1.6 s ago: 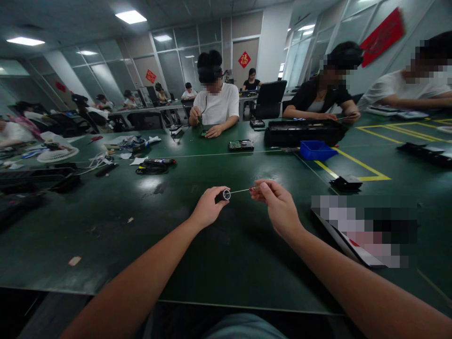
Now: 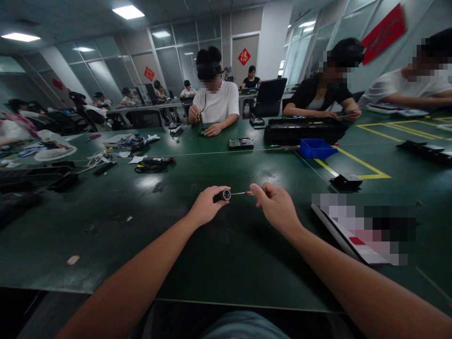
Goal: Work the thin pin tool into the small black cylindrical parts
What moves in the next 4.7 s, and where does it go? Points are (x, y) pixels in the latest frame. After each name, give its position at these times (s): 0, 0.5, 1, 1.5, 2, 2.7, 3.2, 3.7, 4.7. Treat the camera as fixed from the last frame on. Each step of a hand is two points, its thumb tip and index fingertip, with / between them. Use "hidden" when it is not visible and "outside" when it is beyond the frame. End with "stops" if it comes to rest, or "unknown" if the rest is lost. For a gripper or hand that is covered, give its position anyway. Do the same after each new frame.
right hand: (251, 185)/(256, 201) (249, 192)/(247, 193) (250, 192)/(245, 186) (252, 189)/(252, 186) (261, 181)/(258, 188) (254, 185)/(251, 188) (257, 186)/(254, 188) (252, 189)/(250, 191) (254, 189)/(251, 192)

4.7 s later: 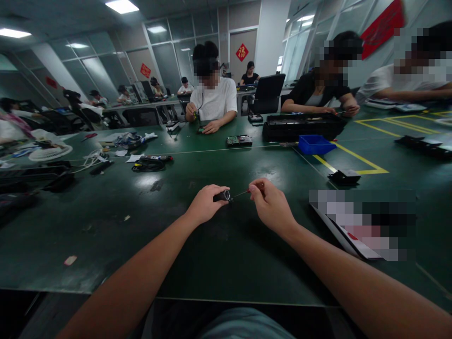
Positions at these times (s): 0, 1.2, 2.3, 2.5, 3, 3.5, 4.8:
thin pin tool with red handle: (245, 193) (246, 192) (244, 196) (243, 196) (242, 197) (240, 200) (241, 212)
left hand: (226, 201)/(230, 190) (232, 201)/(229, 200) unknown
right hand: (252, 186)/(249, 189) (252, 185)/(249, 188) (248, 187)/(245, 193) (247, 188)/(245, 193) (246, 189)/(244, 193) (244, 190)/(242, 195) (241, 195)/(242, 203)

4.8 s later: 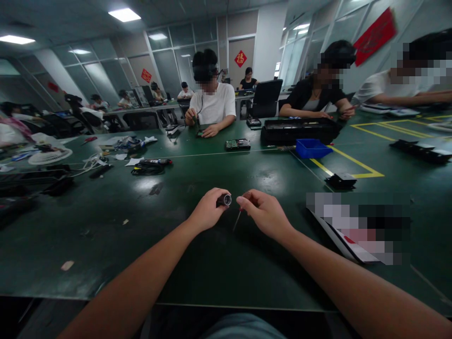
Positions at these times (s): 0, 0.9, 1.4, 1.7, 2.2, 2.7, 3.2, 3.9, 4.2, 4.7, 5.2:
thin pin tool with red handle: (239, 216) (244, 191) (245, 191) (245, 192) (245, 191) (241, 194) (242, 196) (244, 191) (248, 190) (247, 191) (243, 193)
left hand: (228, 204)/(231, 198) (227, 203)/(231, 192) stops
right hand: (238, 198)/(240, 206) (254, 186)/(251, 186) (256, 185)/(253, 185) (257, 185)/(253, 185) (256, 184)/(253, 186) (246, 189)/(255, 199) (248, 188)/(244, 194) (253, 183)/(250, 186) (259, 179)/(257, 186) (256, 181)/(254, 185) (246, 186)/(250, 195)

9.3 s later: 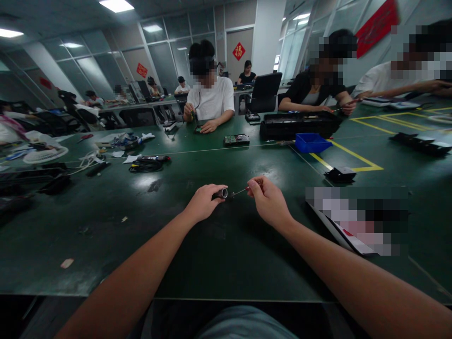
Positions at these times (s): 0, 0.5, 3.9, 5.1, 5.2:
thin pin tool with red handle: (244, 190) (249, 181) (244, 188) stops
black cylindrical part: (221, 194) (214, 184) (33, 207) (222, 197) (224, 196)
left hand: (223, 199)/(229, 189) (221, 189)/(220, 179) (40, 200)/(39, 194) (224, 196)/(233, 193) (225, 200)/(233, 195)
right hand: (250, 181)/(247, 187) (260, 175)/(255, 177) (252, 180)/(247, 184) stops

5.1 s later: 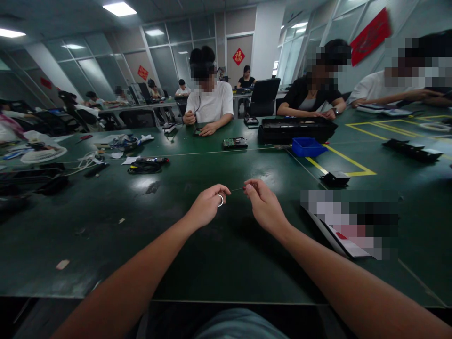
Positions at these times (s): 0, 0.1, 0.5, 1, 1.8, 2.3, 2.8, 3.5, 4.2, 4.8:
thin pin tool with red handle: (242, 189) (241, 190) (238, 202) (241, 189) (239, 193) (236, 193) (237, 191) (237, 195) (240, 193) (241, 187)
left hand: (221, 199)/(230, 196) (222, 202)/(230, 198) (221, 201)/(226, 192) (224, 201)/(228, 191) (223, 200)/(226, 188) (222, 201)/(226, 189) (221, 200)/(225, 188) (222, 201)/(226, 190) (225, 202)/(227, 190) (223, 197)/(227, 185)
right hand: (248, 184)/(244, 185) (247, 185)/(243, 186) (245, 184)/(243, 194) (250, 182)/(245, 183) (244, 184)/(253, 202) (240, 190)/(248, 199) (241, 192)/(238, 190) (245, 189)/(238, 192) (249, 184)/(243, 189) (254, 178)/(248, 184)

